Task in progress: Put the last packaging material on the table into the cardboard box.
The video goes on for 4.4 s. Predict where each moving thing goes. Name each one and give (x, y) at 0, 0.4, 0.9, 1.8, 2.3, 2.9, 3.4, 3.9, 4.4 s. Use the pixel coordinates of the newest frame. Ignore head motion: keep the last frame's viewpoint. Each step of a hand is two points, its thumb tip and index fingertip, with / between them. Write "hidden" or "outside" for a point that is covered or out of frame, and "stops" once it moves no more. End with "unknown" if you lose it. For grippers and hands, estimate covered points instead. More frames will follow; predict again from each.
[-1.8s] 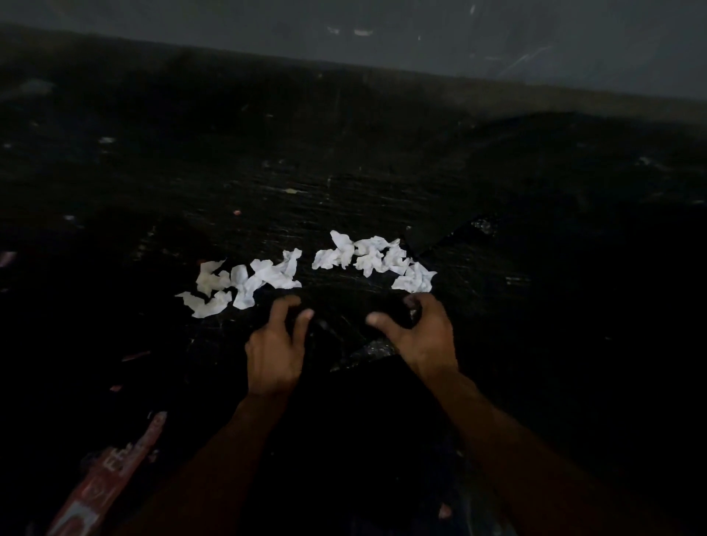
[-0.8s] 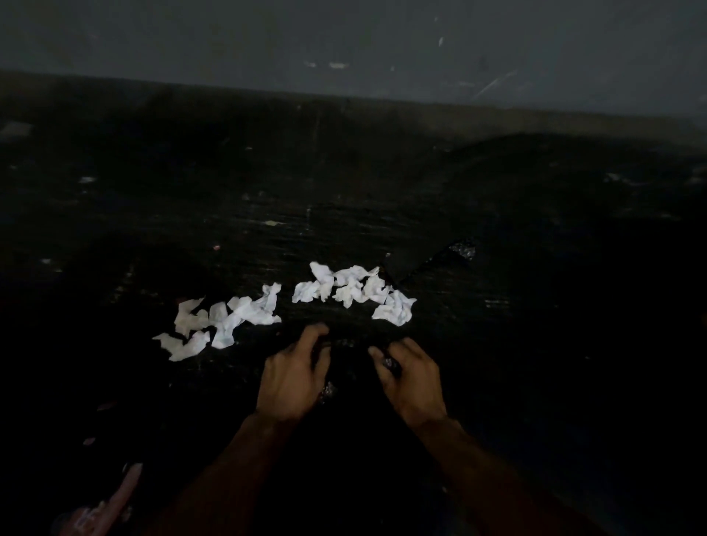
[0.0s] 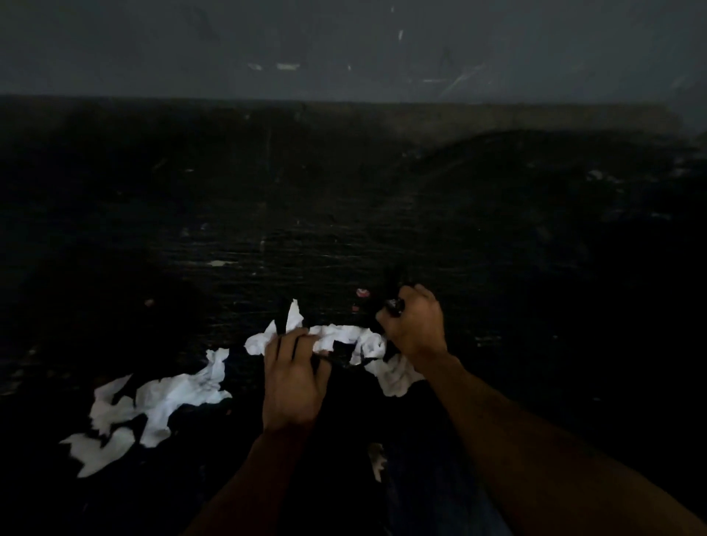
bunch of crumpled white paper scraps: (160, 403) (160, 403) (160, 403) (160, 403) (160, 403) (160, 403) (142, 397) (114, 435) (180, 372)
bunch of black plastic and paper scraps: (394, 305) (423, 288) (374, 383) (395, 360) (210, 371) (236, 424) (174, 402) (192, 406) (255, 354)
left hand: (321, 355)/(315, 343) (295, 323)/(298, 312) (313, 421)/(319, 375) (293, 433)/(304, 388) (34, 479)/(46, 425) (112, 461)/(114, 440) (136, 411)/(133, 368) (102, 440)/(117, 408) (182, 382)/(174, 347)
right hand: (383, 310)/(394, 303) (407, 287)/(411, 293) (364, 391)/(357, 355) (374, 359)/(386, 361) (210, 378)/(207, 364) (227, 440)/(232, 409) (163, 412)/(168, 362) (183, 416)/(197, 406) (244, 363)/(247, 337)

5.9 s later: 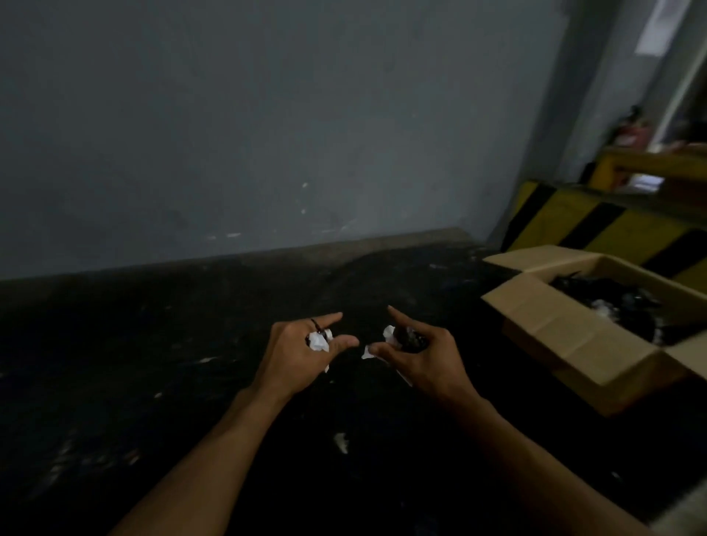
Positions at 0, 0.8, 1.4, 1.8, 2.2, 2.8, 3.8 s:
bunch of crumpled white paper scraps: (319, 340) outside (654, 250) (600, 258) (598, 268) (629, 311) (630, 318)
bunch of black plastic and paper scraps: (407, 338) outside outside (690, 258) (671, 259) (668, 285) (684, 288)
left hand: (356, 342)/(342, 310) outside outside/(689, 239) (659, 249)/(625, 248) (650, 257)/(625, 256) (665, 296)/(649, 272) (674, 270)/(663, 281)
right hand: (372, 350)/(390, 303) outside outside (667, 259)/(662, 246) (659, 261)/(653, 260) (674, 289)/(662, 274) (692, 268)/(693, 284)

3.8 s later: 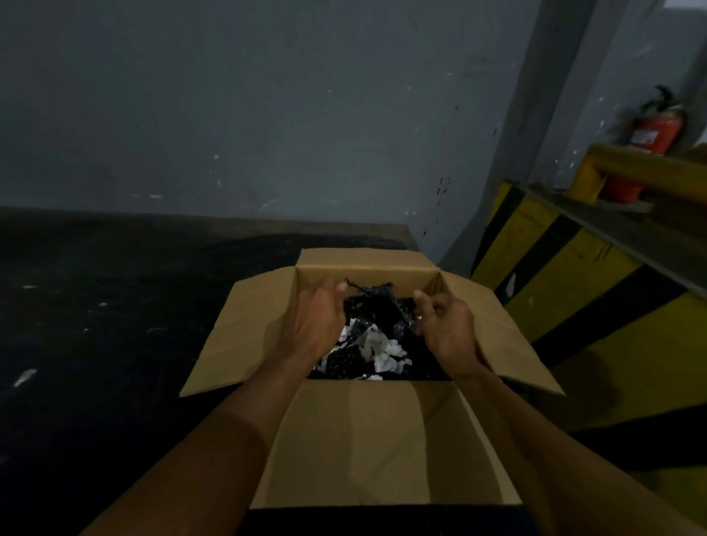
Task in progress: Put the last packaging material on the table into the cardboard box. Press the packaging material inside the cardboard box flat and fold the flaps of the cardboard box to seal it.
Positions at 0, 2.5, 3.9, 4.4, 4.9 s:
left hand: (340, 282)/(341, 295) (375, 325)/(370, 307) (338, 373)/(328, 305) (360, 394)/(379, 333) (366, 393)/(376, 326)
right hand: (418, 290)/(418, 314) (374, 339)/(385, 326) (353, 324)/(363, 297) (404, 369)/(397, 334) (402, 373)/(398, 322)

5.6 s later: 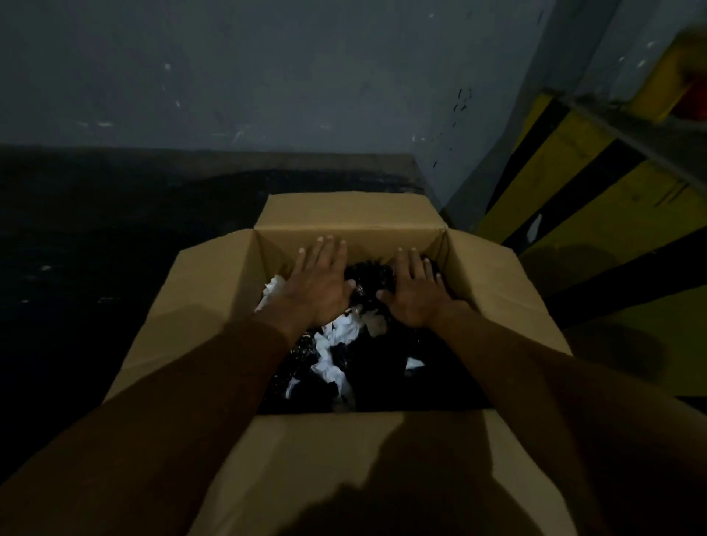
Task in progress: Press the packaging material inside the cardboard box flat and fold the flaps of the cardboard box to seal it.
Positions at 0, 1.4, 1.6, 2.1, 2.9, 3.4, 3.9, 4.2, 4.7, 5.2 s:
left hand: (358, 280)/(343, 238) (332, 297)/(319, 257) (343, 312)/(330, 269) (394, 387)/(365, 331) (425, 437)/(404, 387) (335, 430)/(353, 369) (193, 380)/(149, 378) (242, 391)/(250, 347) (283, 376)/(281, 365) (301, 309)/(298, 296)
right hand: (375, 290)/(400, 247) (395, 309)/(423, 273) (409, 321)/(439, 287) (470, 383)/(491, 352) (575, 372)/(560, 388) (387, 391)/(418, 332) (375, 397)/(407, 343) (376, 397)/(405, 344) (379, 391)/(398, 350) (400, 327)/(410, 292)

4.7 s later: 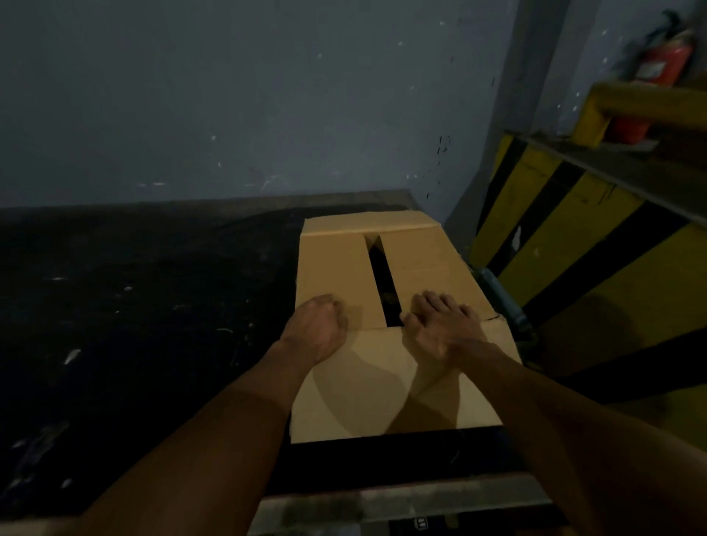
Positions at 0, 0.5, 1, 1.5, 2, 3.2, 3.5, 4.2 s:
brown cardboard box: (387, 309) (388, 309) (385, 312) (382, 309) (384, 306) (389, 308) (388, 310) (395, 326)
left hand: (342, 309)/(336, 310) (346, 276)/(340, 273) (333, 238)/(299, 225) (334, 248)/(303, 242) (294, 220)/(302, 224) (374, 273)/(363, 251) (383, 299)/(372, 275) (351, 441)/(395, 378)
right hand: (406, 311)/(415, 294) (415, 284)/(419, 264) (416, 224)/(444, 220) (423, 225)/(429, 228) (455, 197)/(440, 209) (395, 267)/(405, 249) (397, 293)/(409, 274) (435, 450)/(435, 366)

